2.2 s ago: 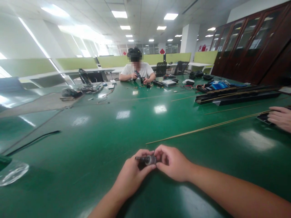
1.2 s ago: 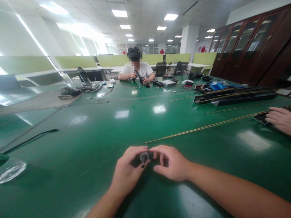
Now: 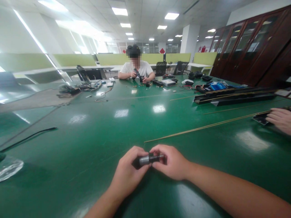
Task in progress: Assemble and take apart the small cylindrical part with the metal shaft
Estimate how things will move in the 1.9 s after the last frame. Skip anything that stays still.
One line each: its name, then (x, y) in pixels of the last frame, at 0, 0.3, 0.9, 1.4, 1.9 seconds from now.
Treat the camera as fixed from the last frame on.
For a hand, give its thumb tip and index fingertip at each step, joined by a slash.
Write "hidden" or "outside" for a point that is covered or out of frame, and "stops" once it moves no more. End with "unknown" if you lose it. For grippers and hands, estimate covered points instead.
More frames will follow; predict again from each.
right hand: (155, 166)/(150, 156) (154, 166)/(151, 159) (154, 164)/(152, 160) (154, 161)/(152, 159) (155, 160)/(153, 158)

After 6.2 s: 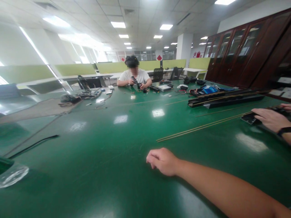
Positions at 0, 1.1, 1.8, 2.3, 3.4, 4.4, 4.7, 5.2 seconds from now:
right hand: (148, 159)/(149, 165) (147, 163)/(149, 165) (152, 167)/(151, 164) (149, 165)/(149, 156) (149, 167)/(144, 154) (150, 162)/(148, 157) (150, 161)/(147, 159) (150, 159)/(147, 158)

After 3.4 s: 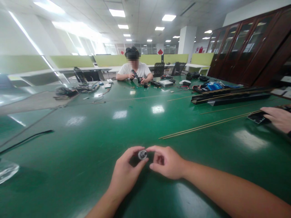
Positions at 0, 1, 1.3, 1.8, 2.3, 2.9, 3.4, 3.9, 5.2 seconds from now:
left hand: (145, 158)/(144, 150) (148, 161)/(150, 154) (148, 161)/(149, 151) (147, 161)/(147, 154) (147, 160)/(147, 153) (147, 160)/(147, 153) (146, 159)/(146, 152) (145, 158)/(145, 151) (144, 157)/(143, 151)
right hand: (151, 168)/(145, 153) (152, 163)/(149, 156) (152, 161)/(149, 158) (152, 159)/(149, 157) (152, 158)/(149, 157) (151, 158)/(150, 157) (151, 157)/(151, 156) (152, 155)/(153, 154) (154, 153)/(155, 153)

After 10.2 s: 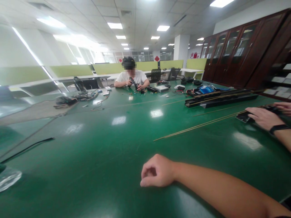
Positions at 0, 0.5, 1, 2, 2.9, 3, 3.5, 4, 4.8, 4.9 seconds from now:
small gray cylindrical part with metal shaft: hidden hidden (119, 175) (132, 160) (139, 161) (139, 161) (140, 160) (138, 156) (141, 160) (141, 161)
right hand: (140, 189)/(143, 182) (140, 189)/(143, 183) (143, 179)/(148, 169) (146, 173)/(144, 164) (146, 167)/(142, 153) (146, 166)/(143, 151) (147, 165)/(143, 154) (147, 165)/(143, 155) (146, 168)/(144, 162) (145, 168)/(145, 163)

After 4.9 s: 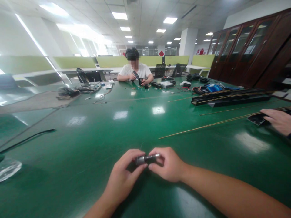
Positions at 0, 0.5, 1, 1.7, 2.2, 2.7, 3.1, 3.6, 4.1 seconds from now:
small gray cylindrical part with metal shaft: (145, 159) (145, 162) (144, 161) (142, 161) (142, 161) (141, 161) (139, 160) (138, 159) (137, 158)
left hand: (143, 163)/(144, 156) (145, 166)/(147, 158) (145, 166)/(146, 158) (144, 165)/(144, 157) (144, 165)/(144, 156) (142, 165)/(143, 156) (142, 165)/(141, 156) (140, 163)/(140, 155) (138, 164)/(138, 154)
right hand: (150, 167)/(149, 162) (149, 163)/(150, 165) (150, 163)/(149, 164) (150, 162)/(149, 163) (149, 162)/(149, 163) (149, 162)/(150, 162) (150, 161)/(150, 162) stops

